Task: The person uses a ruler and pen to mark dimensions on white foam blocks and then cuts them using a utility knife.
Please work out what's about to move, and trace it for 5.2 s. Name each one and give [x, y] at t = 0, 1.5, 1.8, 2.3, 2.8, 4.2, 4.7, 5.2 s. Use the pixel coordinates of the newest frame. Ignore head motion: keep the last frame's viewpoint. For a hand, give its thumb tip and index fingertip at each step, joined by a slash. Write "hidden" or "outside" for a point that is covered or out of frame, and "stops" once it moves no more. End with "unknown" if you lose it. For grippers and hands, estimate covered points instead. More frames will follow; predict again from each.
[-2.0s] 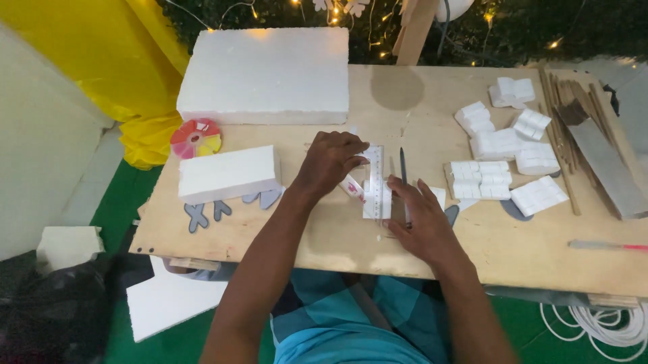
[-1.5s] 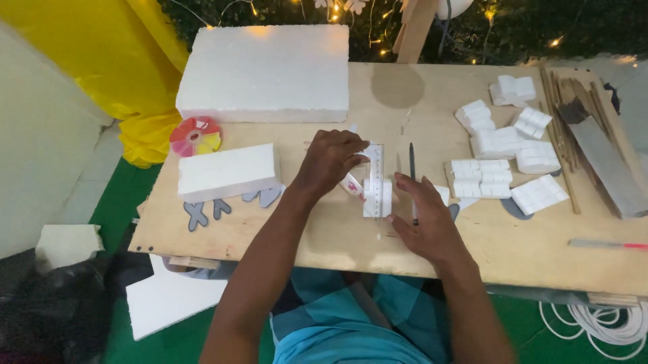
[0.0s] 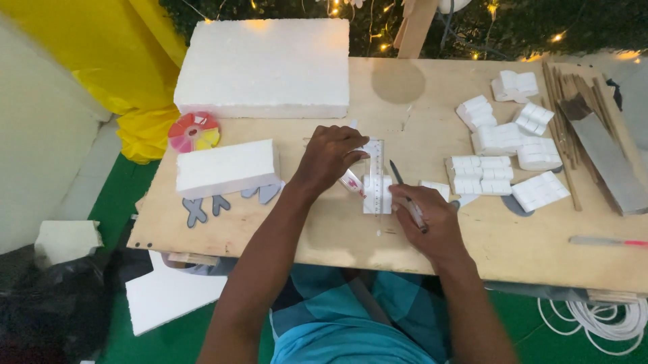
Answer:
black and grey pen: [408, 196] [410, 203] [409, 207] [412, 224] [429, 203] [414, 178] [439, 182] [408, 186]
left hand: [365, 155]/[368, 143] [366, 154]/[369, 142] [366, 154]/[369, 142] [366, 155]/[369, 142] [364, 154]/[369, 142] [367, 155]/[369, 142] [361, 154]/[367, 139] [354, 148]/[357, 133]
right hand: [396, 207]/[392, 190] [400, 201]/[392, 194] [398, 206]/[393, 199] [399, 219]/[390, 218] [417, 205]/[408, 202] [402, 179]/[401, 184] [431, 178]/[425, 176] [393, 202]/[394, 185]

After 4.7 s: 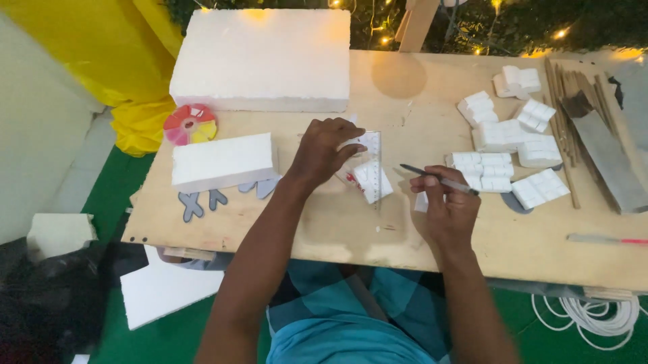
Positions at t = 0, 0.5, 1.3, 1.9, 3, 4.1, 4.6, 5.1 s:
clear triangular ruler: [362, 162] [359, 156] [353, 152] [346, 154] [353, 163] [358, 165] stops
black and grey pen: [438, 179] [408, 183] [415, 189] [403, 170] [403, 181] [410, 184] stops
small white foam block: [373, 182] [375, 180] [374, 182] [378, 183] [383, 197] stops
left hand: [360, 150]/[366, 135] [353, 144]/[357, 128] [347, 135]/[347, 120] [340, 140]/[342, 125] [348, 149]/[351, 134] [355, 152]/[359, 137] [359, 153]/[363, 137] [361, 153]/[365, 140]
right hand: [431, 175]/[424, 173] [392, 198]/[393, 181] [399, 201]/[398, 188] [396, 202]/[387, 169] [383, 221]/[390, 177] [396, 220]/[394, 179] stops

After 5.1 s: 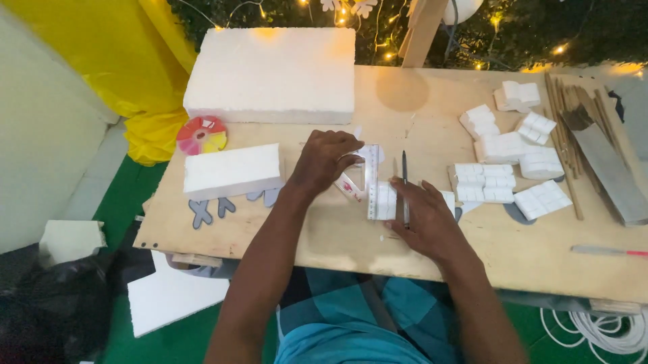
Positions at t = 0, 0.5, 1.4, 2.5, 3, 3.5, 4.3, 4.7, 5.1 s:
black and grey pen: [405, 189] [405, 190] [404, 190] [430, 200] [409, 200] [403, 199] [429, 195] [438, 199] [435, 197]
left hand: [361, 160]/[364, 147] [361, 160]/[363, 148] [362, 159]/[364, 148] [361, 159]/[362, 146] [361, 160]/[363, 147] [360, 161]/[363, 148] [357, 159]/[362, 146] [352, 154]/[356, 140] [346, 154]/[351, 139]
right hand: [392, 222]/[391, 182] [393, 224]/[390, 183] [391, 224]/[390, 184] [423, 202]/[414, 193] [402, 200]/[396, 204] [397, 201]/[390, 204] [421, 195]/[415, 191] [427, 196]/[424, 190] [426, 193]/[419, 185]

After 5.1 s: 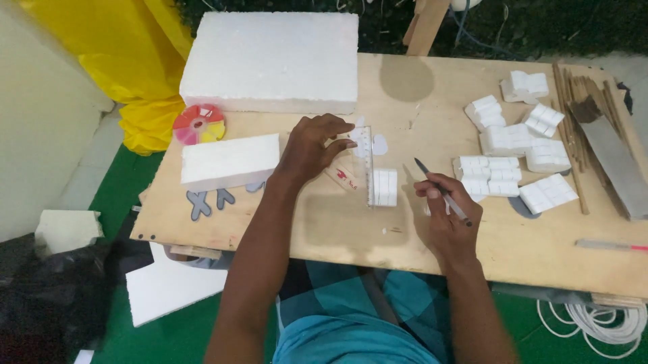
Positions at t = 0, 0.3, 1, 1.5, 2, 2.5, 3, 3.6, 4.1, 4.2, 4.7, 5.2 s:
clear triangular ruler: [354, 157] [356, 157] [367, 165] [372, 162] [376, 158] [375, 157] [377, 159] [381, 157] [371, 147] [363, 141] [366, 157] [368, 166]
black and grey pen: [442, 191] [435, 190] [421, 189] [424, 193] [422, 195] [428, 191] [436, 191] [440, 188] [439, 190] [434, 191] [423, 192] [423, 190]
left hand: [351, 145]/[356, 129] [351, 144]/[354, 128] [362, 151]/[367, 136] [366, 146]/[370, 129] [368, 142]/[368, 124] [365, 140]/[369, 124] [365, 145]/[369, 128] [368, 147]/[365, 126] [354, 135]/[352, 120] [348, 132]/[345, 117] [360, 147]/[352, 130] [361, 158]/[360, 139]
right hand: [434, 187]/[426, 178] [426, 187]/[418, 178] [405, 199]/[407, 181] [404, 199]/[407, 184] [402, 202]/[402, 185] [413, 197]/[411, 181] [418, 194]/[417, 178] [422, 190]/[420, 177] [419, 192]/[421, 179] [413, 195]/[415, 180] [399, 203]/[403, 186] [403, 198]/[406, 180]

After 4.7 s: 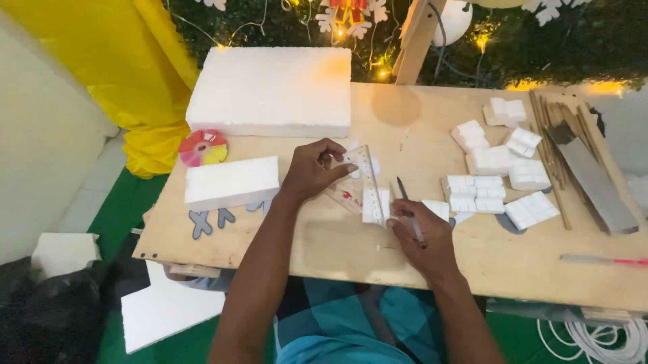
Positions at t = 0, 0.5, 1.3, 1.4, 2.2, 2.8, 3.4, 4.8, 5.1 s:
clear triangular ruler: [357, 180] [360, 188] [345, 168] [344, 170] [351, 175] [358, 180] stops
left hand: [351, 171]/[344, 155] [353, 181]/[351, 163] [341, 154]/[338, 137] [342, 155]/[339, 138] [347, 160]/[348, 143] [353, 168]/[354, 151] [355, 167]/[353, 150] [357, 166]/[359, 150] [358, 169]/[361, 152]

